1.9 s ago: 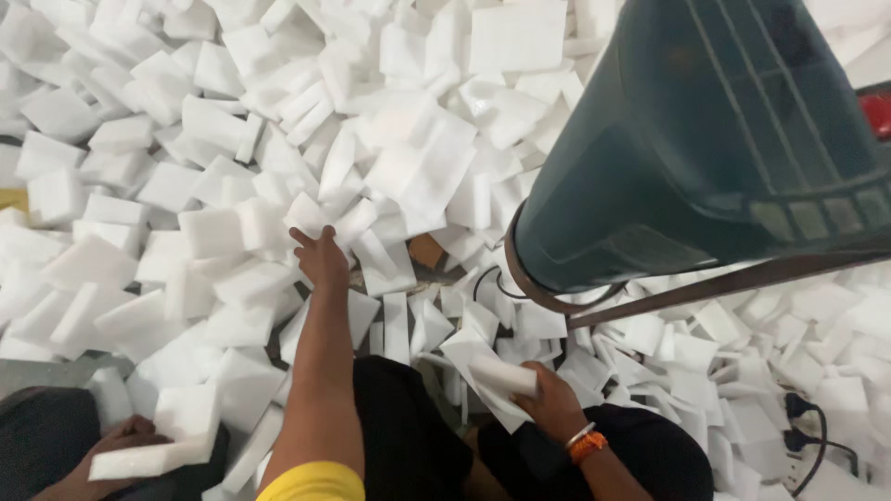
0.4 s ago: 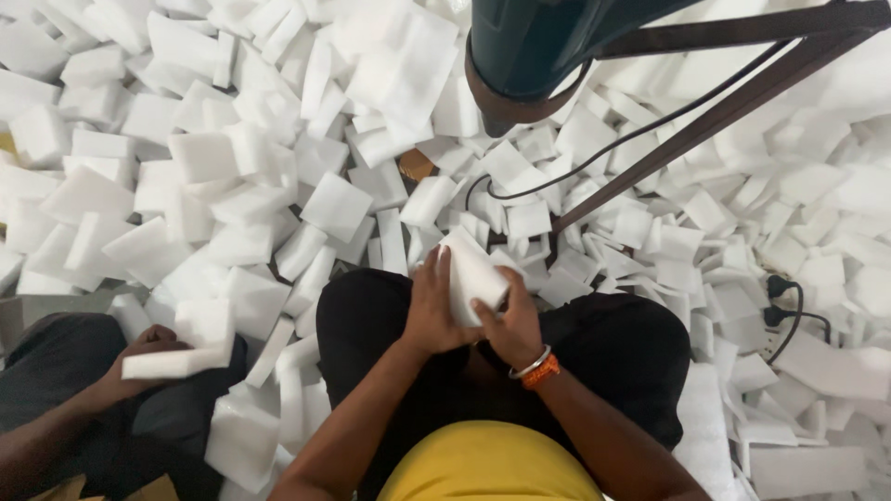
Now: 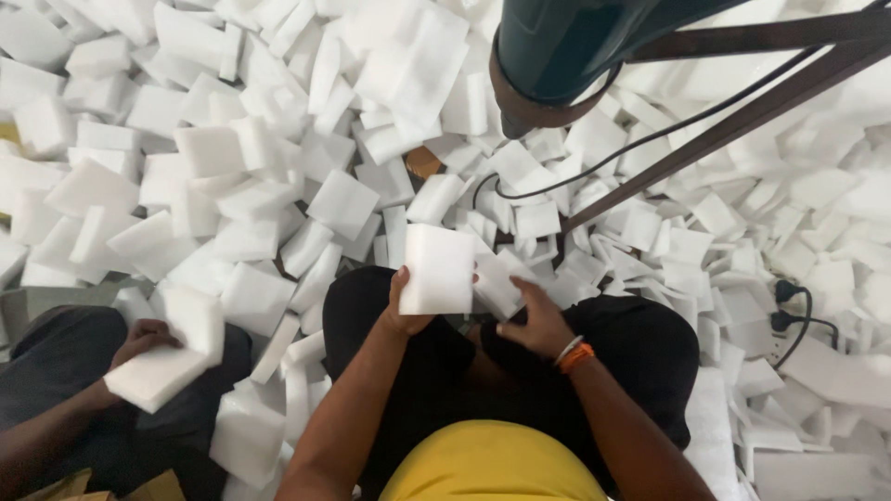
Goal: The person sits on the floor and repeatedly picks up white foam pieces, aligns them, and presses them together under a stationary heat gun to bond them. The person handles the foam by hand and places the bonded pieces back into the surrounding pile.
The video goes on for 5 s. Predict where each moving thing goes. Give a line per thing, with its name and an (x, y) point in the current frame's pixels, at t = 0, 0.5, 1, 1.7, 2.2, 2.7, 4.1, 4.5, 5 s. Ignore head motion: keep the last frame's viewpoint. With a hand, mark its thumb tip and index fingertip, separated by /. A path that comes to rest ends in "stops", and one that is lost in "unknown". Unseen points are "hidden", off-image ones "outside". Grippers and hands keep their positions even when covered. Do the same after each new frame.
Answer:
white L-shaped foam piece: (439, 269) (442, 267) (464, 266) (478, 223) (470, 146) (465, 184) (475, 153) (469, 153) (477, 241)
white foam square: (498, 283) (528, 270) (513, 266) (528, 229) (528, 146) (514, 184) (522, 152) (509, 154) (523, 238)
left hand: (401, 265)/(457, 247) (431, 273)/(437, 241) (479, 282)/(447, 220) (482, 223)/(468, 176) (455, 92)/(481, 74) (460, 173)/(456, 144) (458, 109)/(465, 102) (453, 118)/(457, 81) (466, 237)/(460, 196)
right hand: (504, 327)/(516, 279) (558, 264)/(563, 236) (529, 282)/(549, 241) (556, 230)/(560, 201) (567, 103)/(568, 71) (540, 174)/(553, 146) (562, 99)/(567, 73) (547, 111)/(560, 76) (549, 221)/(558, 186)

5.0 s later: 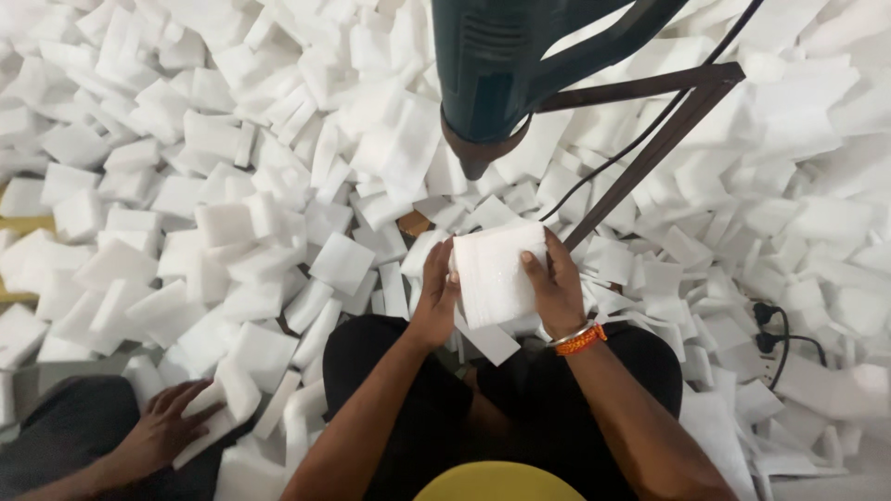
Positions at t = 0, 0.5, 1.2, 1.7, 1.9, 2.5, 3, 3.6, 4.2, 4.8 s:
white L-shaped foam piece: (465, 276) (462, 272) (448, 235) (459, 200) (466, 195) (457, 220) (465, 220) (450, 218) hidden hidden
white foam square: (505, 271) (498, 274) (476, 255) (484, 225) (492, 209) (479, 239) (485, 247) (471, 247) hidden hidden
left hand: (455, 272)/(449, 239) (475, 283)/(440, 235) (423, 248)/(407, 220) (445, 201)/(436, 187) (451, 178)/(455, 171) (439, 251)/(439, 228) (441, 228)/(426, 206) (433, 229)/(418, 203) (166, 223)/(84, 176) (307, 262)/(282, 246)
right hand: (524, 253)/(532, 225) (530, 246)/(524, 231) (491, 251)/(496, 221) (497, 240)/(495, 210) (502, 214)/(507, 185) (501, 273)/(480, 263) (507, 227)/(524, 199) (487, 237)/(502, 212) (470, 293)/(472, 278) (515, 339)/(517, 322)

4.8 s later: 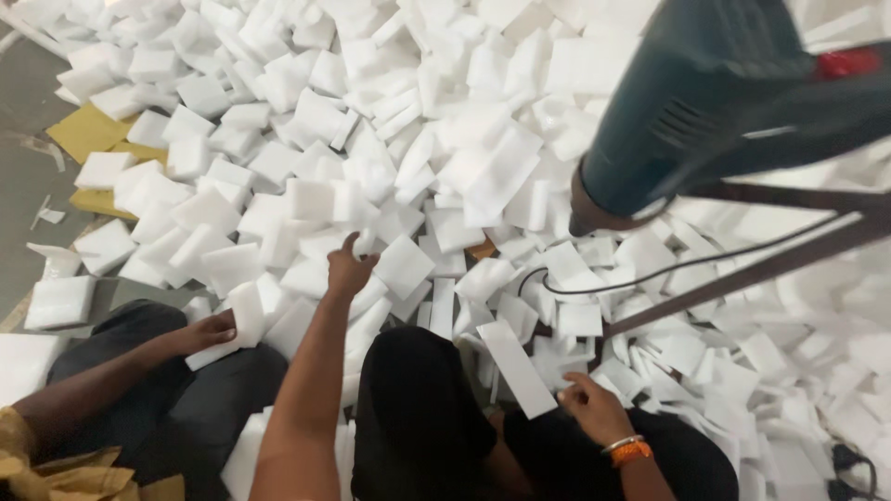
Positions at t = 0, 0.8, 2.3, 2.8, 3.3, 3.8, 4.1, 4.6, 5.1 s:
white L-shaped foam piece: (324, 202) (387, 202) (453, 254) (540, 355) (518, 340) (542, 356) (542, 358) (555, 346) (562, 251)
white foam square: hidden hidden (543, 372) (579, 342) (631, 365) (582, 368) (582, 360) (589, 360) (597, 273)
left hand: (377, 260)/(357, 237) (399, 262)/(394, 251) (441, 283)/(419, 250) (507, 360)/(506, 301) (501, 324)/(472, 293) (527, 338)/(513, 297) (540, 352)/(519, 290) (550, 355)/(527, 291) (544, 228)/(556, 223)
right hand: (563, 398)/(567, 381) (559, 405)/(560, 385) (548, 389)/(565, 363) (579, 368)/(628, 325) (637, 382)/(683, 344) (597, 389)/(634, 340) (605, 373)/(634, 329) (609, 364)/(635, 328) (630, 245)/(621, 222)

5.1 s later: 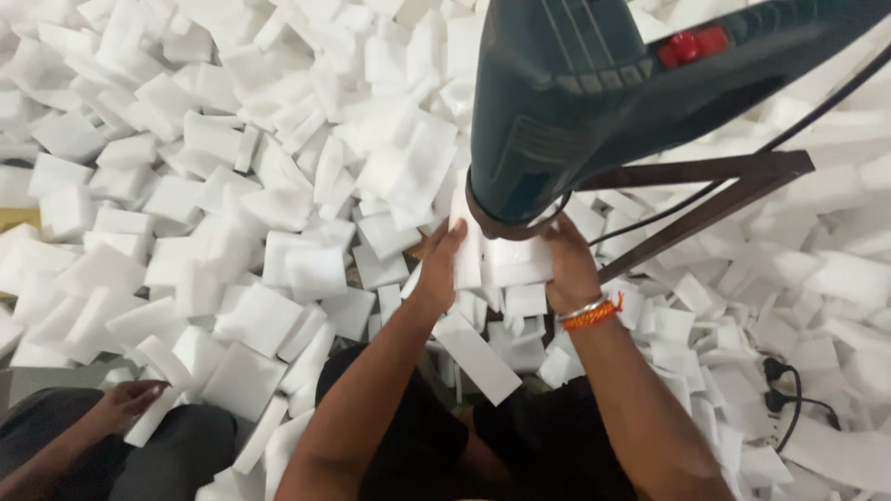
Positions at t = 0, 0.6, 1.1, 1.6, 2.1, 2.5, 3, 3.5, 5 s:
white L-shaped foam piece: (468, 253) (461, 273) (467, 338) (471, 320) (467, 269) (470, 243) (470, 317) (475, 305) (447, 303)
white foam square: (519, 257) (511, 269) (516, 337) (522, 322) (519, 268) (515, 248) (511, 317) (511, 308) (471, 323)
left hand: (460, 223)/(474, 214) (445, 248)/(461, 226) (480, 397)/(460, 302) (481, 328)/(453, 271) (459, 255)/(459, 226) (453, 189)/(454, 163) (459, 302)/(454, 267) (483, 386)/(476, 313) (434, 325)/(423, 305)
right hand: (543, 224)/(532, 202) (526, 258)/(544, 215) (552, 310)/(538, 294) (536, 319)/(560, 271) (535, 253)/(544, 216) (541, 195)/(540, 172) (516, 304)/(526, 267) (524, 305)/(544, 273) (485, 317)/(496, 292)

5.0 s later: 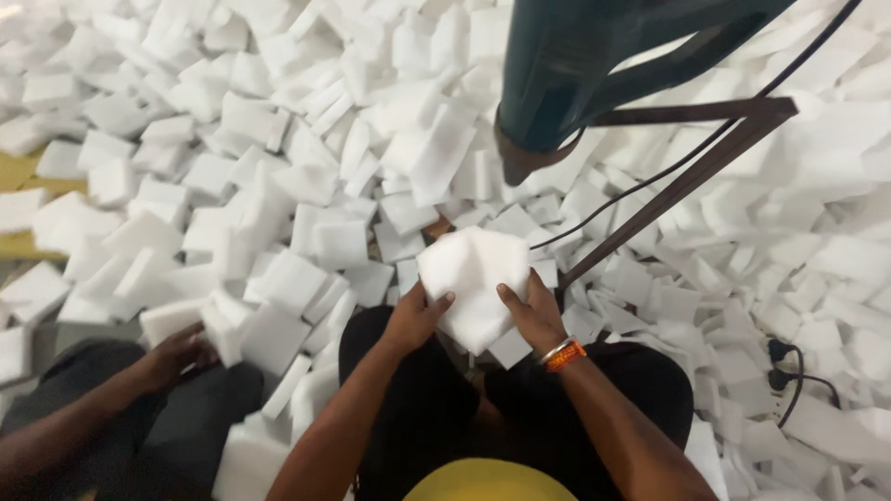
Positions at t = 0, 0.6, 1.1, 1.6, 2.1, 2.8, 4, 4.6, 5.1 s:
large white foam piece: (432, 153) (432, 153) (432, 153) (428, 144) (424, 222) (488, 320) (400, 111) stops
white L-shaped foam piece: (288, 283) (288, 283) (288, 283) (288, 283) (288, 283) (288, 283) (291, 279) (328, 248) (474, 310)
white foam square: hidden hidden hidden hidden hidden hidden (528, 289) (523, 286) (521, 309)
left hand: (450, 294)/(439, 278) (151, 327)/(90, 289) (389, 268)/(373, 250) (417, 176)/(382, 186) (385, 238)/(385, 219) (454, 308)/(441, 285) (303, 279)/(263, 254) (329, 265)/(295, 253) (456, 304)/(463, 286)
right hand: (498, 288)/(509, 268) (500, 297)/(485, 295) (515, 348)/(517, 339) (517, 352)/(522, 339) (511, 327)/(523, 302) (518, 330)/(522, 310) (528, 304)/(544, 287) (523, 301)/(551, 275) (527, 316)/(561, 270)

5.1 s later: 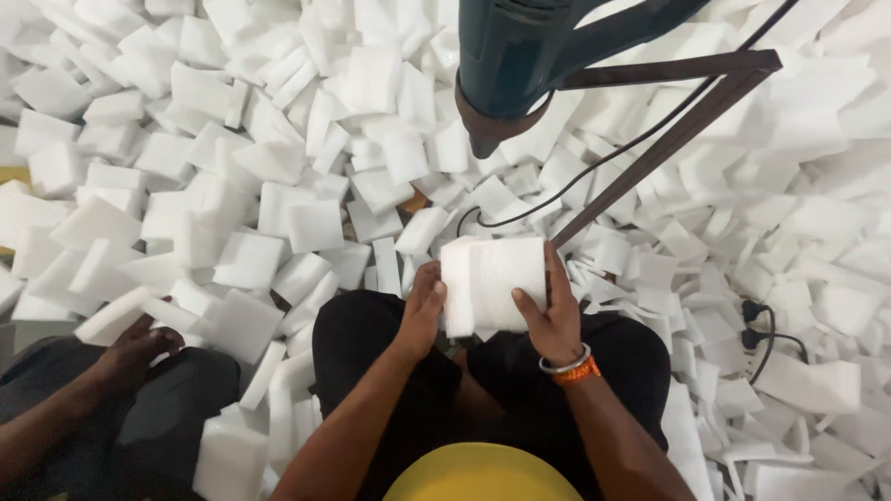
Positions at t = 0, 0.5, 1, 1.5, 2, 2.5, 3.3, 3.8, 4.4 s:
white L-shaped foam piece: (459, 285) (461, 291) (469, 279) (465, 228) (469, 177) (471, 253) (568, 292) (563, 289) (545, 271)
white foam square: (508, 283) (512, 293) (522, 292) (513, 235) (515, 192) (509, 256) (567, 303) (569, 301) (558, 313)
left hand: (441, 280)/(448, 261) (478, 299)/(458, 256) (486, 288)/(462, 241) (451, 221)/(484, 227) (445, 138)/(478, 142) (457, 238)/(462, 217) (512, 263)/(530, 269) (516, 310)/(514, 253) (522, 318)/(495, 243)
right hand: (514, 289)/(548, 241) (515, 306)/(550, 256) (528, 301)/(560, 257) (528, 217)/(524, 203) (542, 144)/(543, 122) (520, 243)/(539, 214) (607, 312)/(656, 282) (593, 302)/(611, 276) (586, 300)/(598, 262)

